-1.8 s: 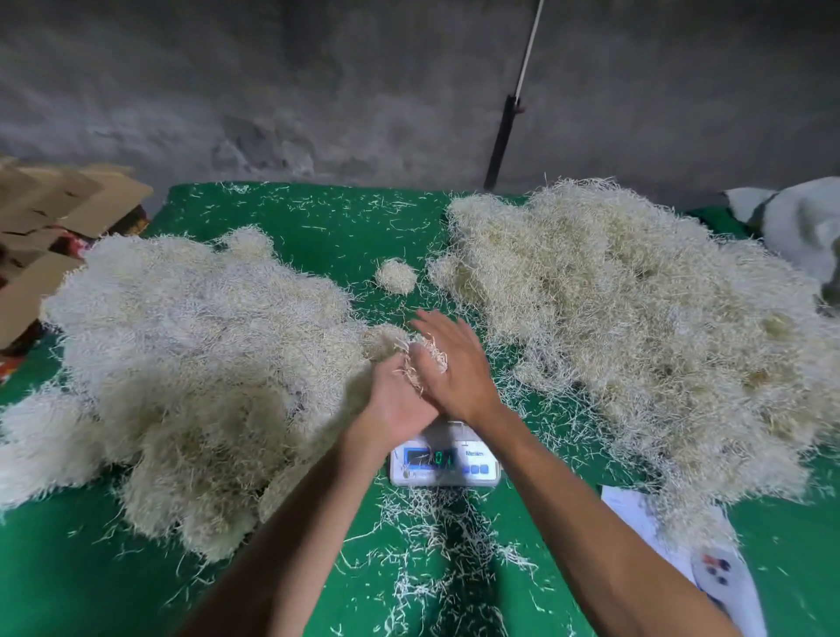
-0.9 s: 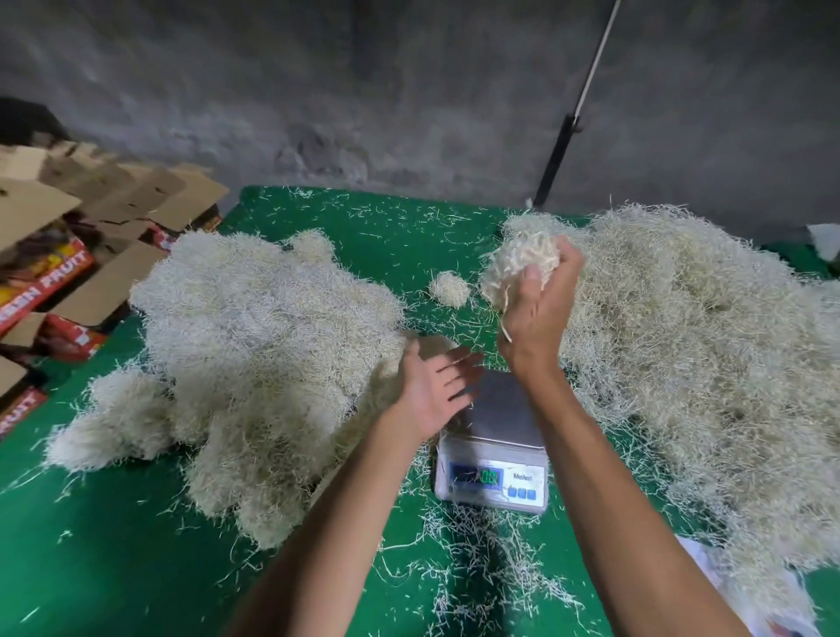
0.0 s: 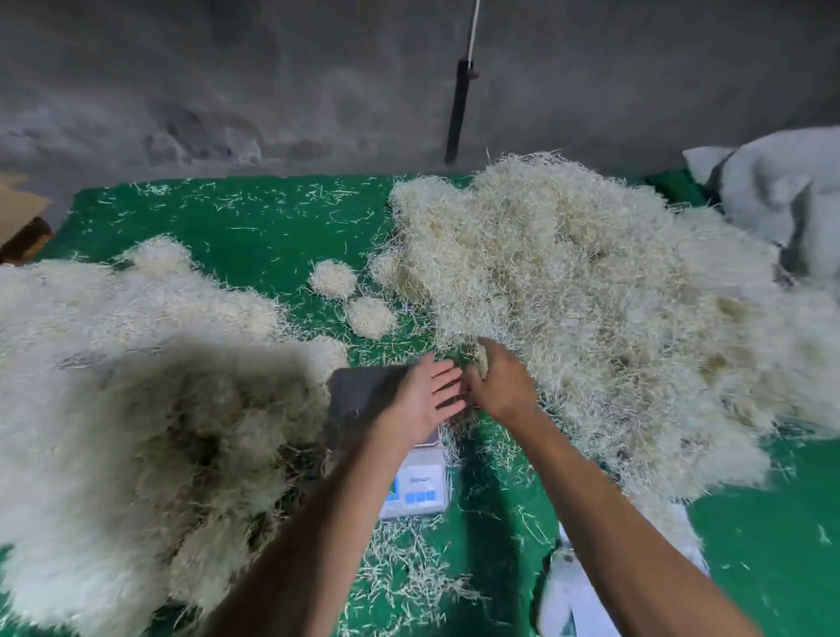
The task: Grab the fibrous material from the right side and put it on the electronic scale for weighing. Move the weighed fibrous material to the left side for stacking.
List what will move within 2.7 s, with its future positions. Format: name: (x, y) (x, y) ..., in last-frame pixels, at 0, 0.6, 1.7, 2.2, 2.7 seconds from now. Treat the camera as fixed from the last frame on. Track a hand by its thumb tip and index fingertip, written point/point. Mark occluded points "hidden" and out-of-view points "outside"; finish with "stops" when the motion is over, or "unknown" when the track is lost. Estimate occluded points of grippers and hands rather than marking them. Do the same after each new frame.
ball of pale shredded fibers: hidden (498, 362) (533, 415) (519, 409) (512, 402)
left hand: (436, 356)/(458, 368) (491, 351)/(501, 354) (556, 359)/(549, 380) (506, 371)/(492, 380) (493, 425)/(490, 428)
right hand: (469, 366)/(480, 339) (508, 344)/(500, 340) (565, 358)/(532, 385) (541, 404)/(545, 397) (584, 350)/(576, 345)

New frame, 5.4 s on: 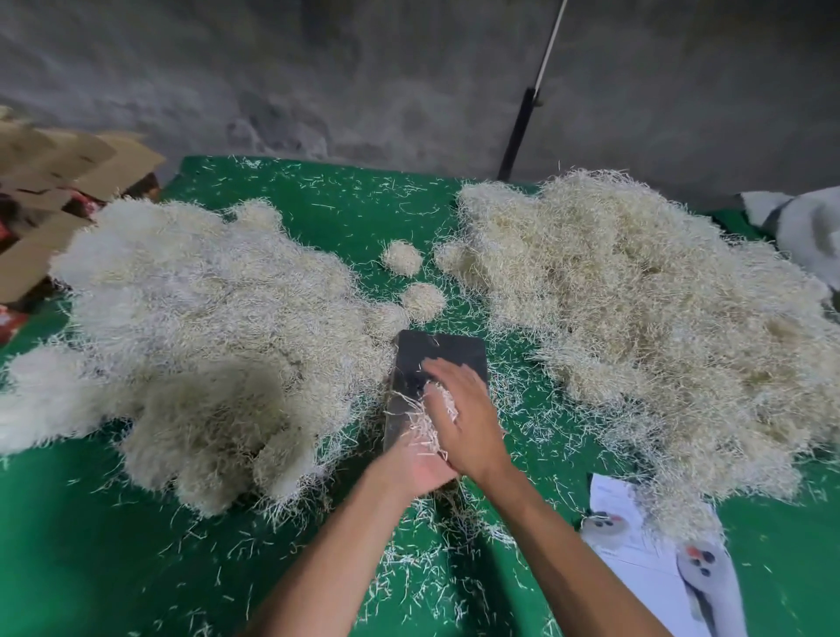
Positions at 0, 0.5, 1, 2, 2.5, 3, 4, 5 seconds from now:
ball of pale shredded fibers: hidden hidden (436, 333) (435, 359) (435, 359) (435, 355) (444, 347) (439, 363)

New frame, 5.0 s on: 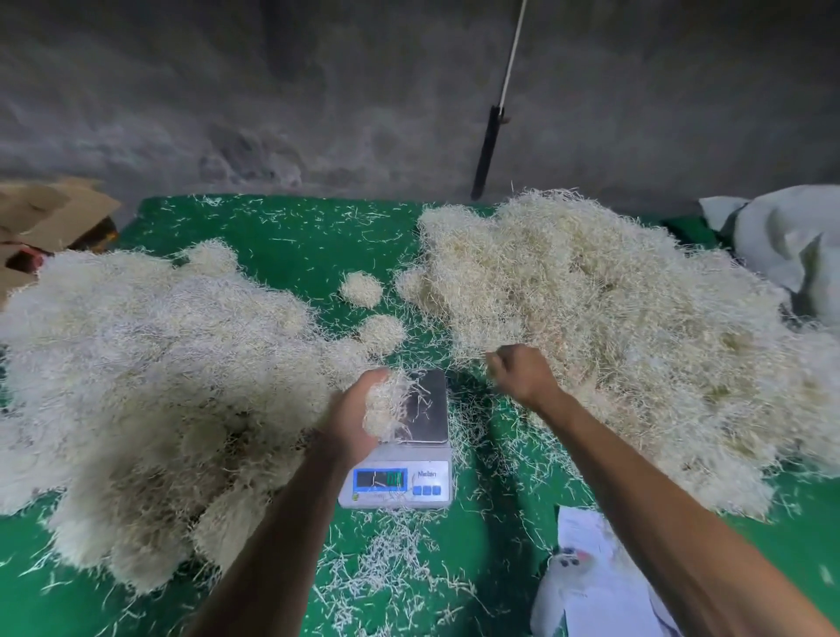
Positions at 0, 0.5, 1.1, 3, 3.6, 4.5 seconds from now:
ball of pale shredded fibers: (388, 405) (388, 405) (383, 414) (435, 336) (340, 320) (340, 320)
left hand: (376, 437)/(381, 371) (341, 423)/(338, 415) (325, 470)/(326, 461) (387, 379)/(413, 378) (371, 377)/(394, 373) (497, 393)/(498, 403)
right hand: (487, 360)/(485, 371) (388, 402)/(405, 363) (417, 433)/(428, 426) (402, 308)/(399, 353) (384, 320)/(392, 296) (535, 362)/(533, 357)

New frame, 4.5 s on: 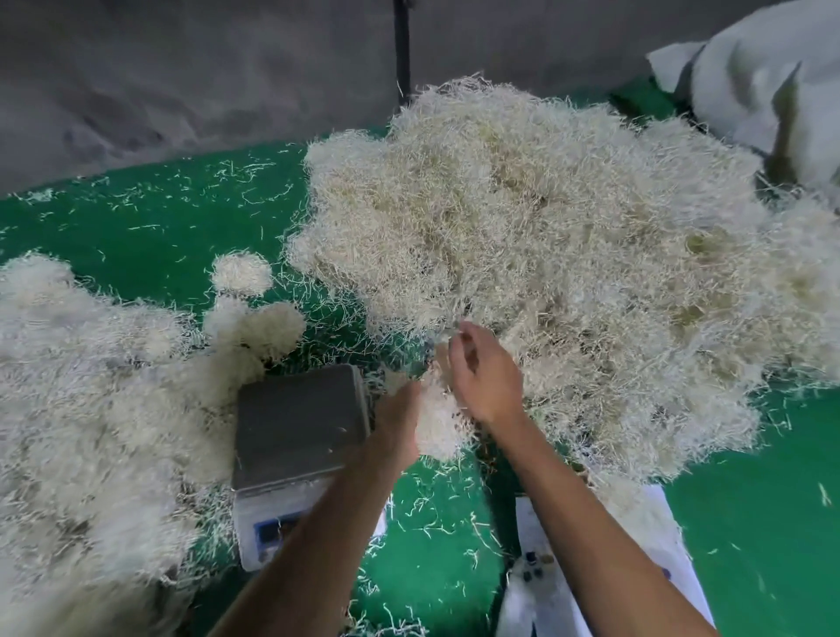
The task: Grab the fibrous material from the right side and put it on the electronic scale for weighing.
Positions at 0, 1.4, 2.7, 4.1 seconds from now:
ball of pale shredded fibers: (438, 414) (374, 371) (248, 415) (230, 406)
left hand: (420, 379)/(426, 386) (406, 324)/(414, 336) (213, 409)/(200, 414) (134, 507)/(164, 475)
right hand: (454, 335)/(455, 323) (458, 348)/(434, 276) (262, 385)/(298, 342) (290, 419)/(285, 373)

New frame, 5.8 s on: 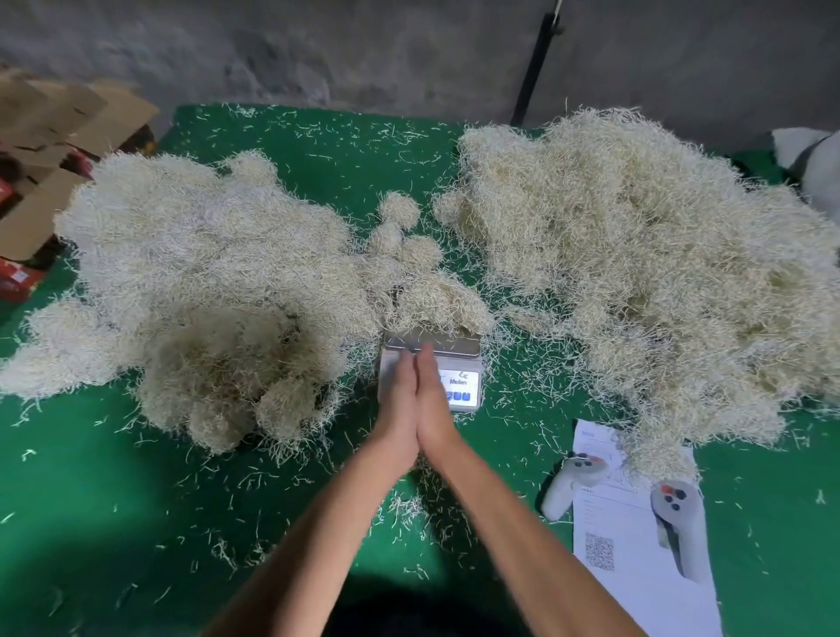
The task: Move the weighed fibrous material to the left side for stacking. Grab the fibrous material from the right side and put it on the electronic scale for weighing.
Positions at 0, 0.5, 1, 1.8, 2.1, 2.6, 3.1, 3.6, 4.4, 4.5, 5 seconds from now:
ball of pale shredded fibers: (437, 306) (461, 307) (469, 306) (462, 312) (445, 312) (465, 316) (465, 316) (465, 316) (468, 288) (477, 280) (439, 293)
small tuft of pale fibers: hidden hidden (497, 260) (544, 246) (557, 247) hidden hidden hidden hidden hidden hidden
left hand: (413, 356)/(407, 363) (470, 324)/(483, 279) (491, 268)/(472, 256) (481, 280)/(472, 290) (450, 284)/(440, 274) (406, 316)/(410, 306) (327, 375)/(360, 372) (406, 330)/(378, 304) (459, 266)/(478, 282) (475, 248)/(481, 275) (420, 255)/(455, 278)
right hand: (421, 354)/(402, 353) (480, 328)/(480, 324) (515, 260)/(504, 266) (556, 251)/(553, 251) (570, 263)/(577, 254) (508, 343)/(506, 337) (546, 373)/(532, 373) (517, 312)/(518, 329) (470, 256)/(459, 285) (468, 261)/(462, 272) (437, 276)/(425, 260)

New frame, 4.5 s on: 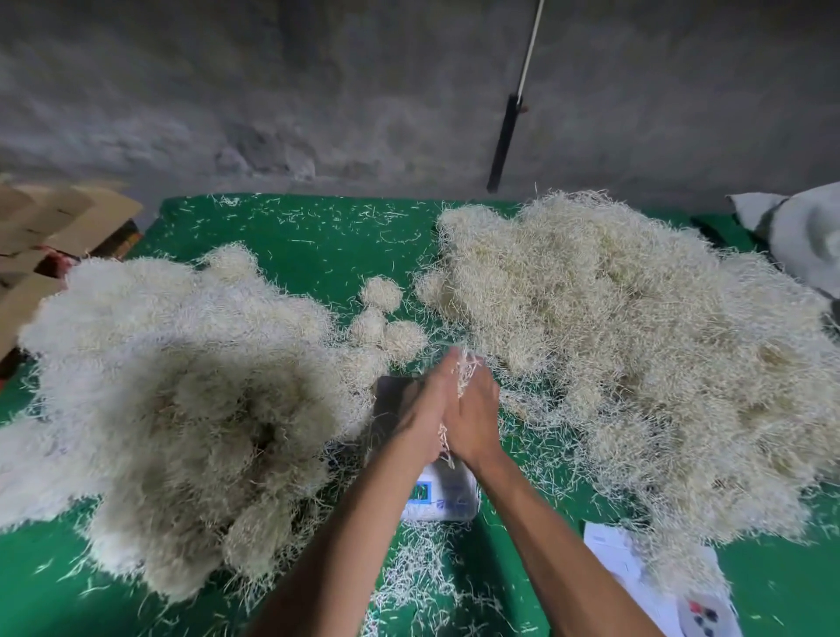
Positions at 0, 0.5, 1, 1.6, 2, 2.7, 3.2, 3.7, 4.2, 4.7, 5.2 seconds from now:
ball of pale shredded fibers: (462, 378) (424, 391) (424, 394) (423, 398) (484, 418) (344, 307) stops
loose clump of pale shredded fibers: hidden hidden hidden hidden hidden hidden hidden (547, 399) (530, 425) (526, 411) (530, 413)
left hand: (457, 354)/(465, 377) (399, 364)/(438, 385) (427, 408)/(434, 411) (422, 365)/(454, 402) (368, 387)/(412, 398) (384, 408)/(421, 415) (510, 387)/(509, 390) (545, 382)/(535, 374) (536, 383)/(536, 394) (543, 370)/(533, 380) (566, 398)/(565, 399)
right hand: (450, 368)/(445, 374) (418, 389)/(405, 370) (399, 380)/(403, 344) (429, 403)/(403, 407) (478, 428)/(485, 421) (521, 419)/(480, 407) (542, 413)/(561, 395) (585, 376)/(575, 373) (569, 385)/(551, 392) (546, 397)/(526, 404) (558, 374)/(545, 378)

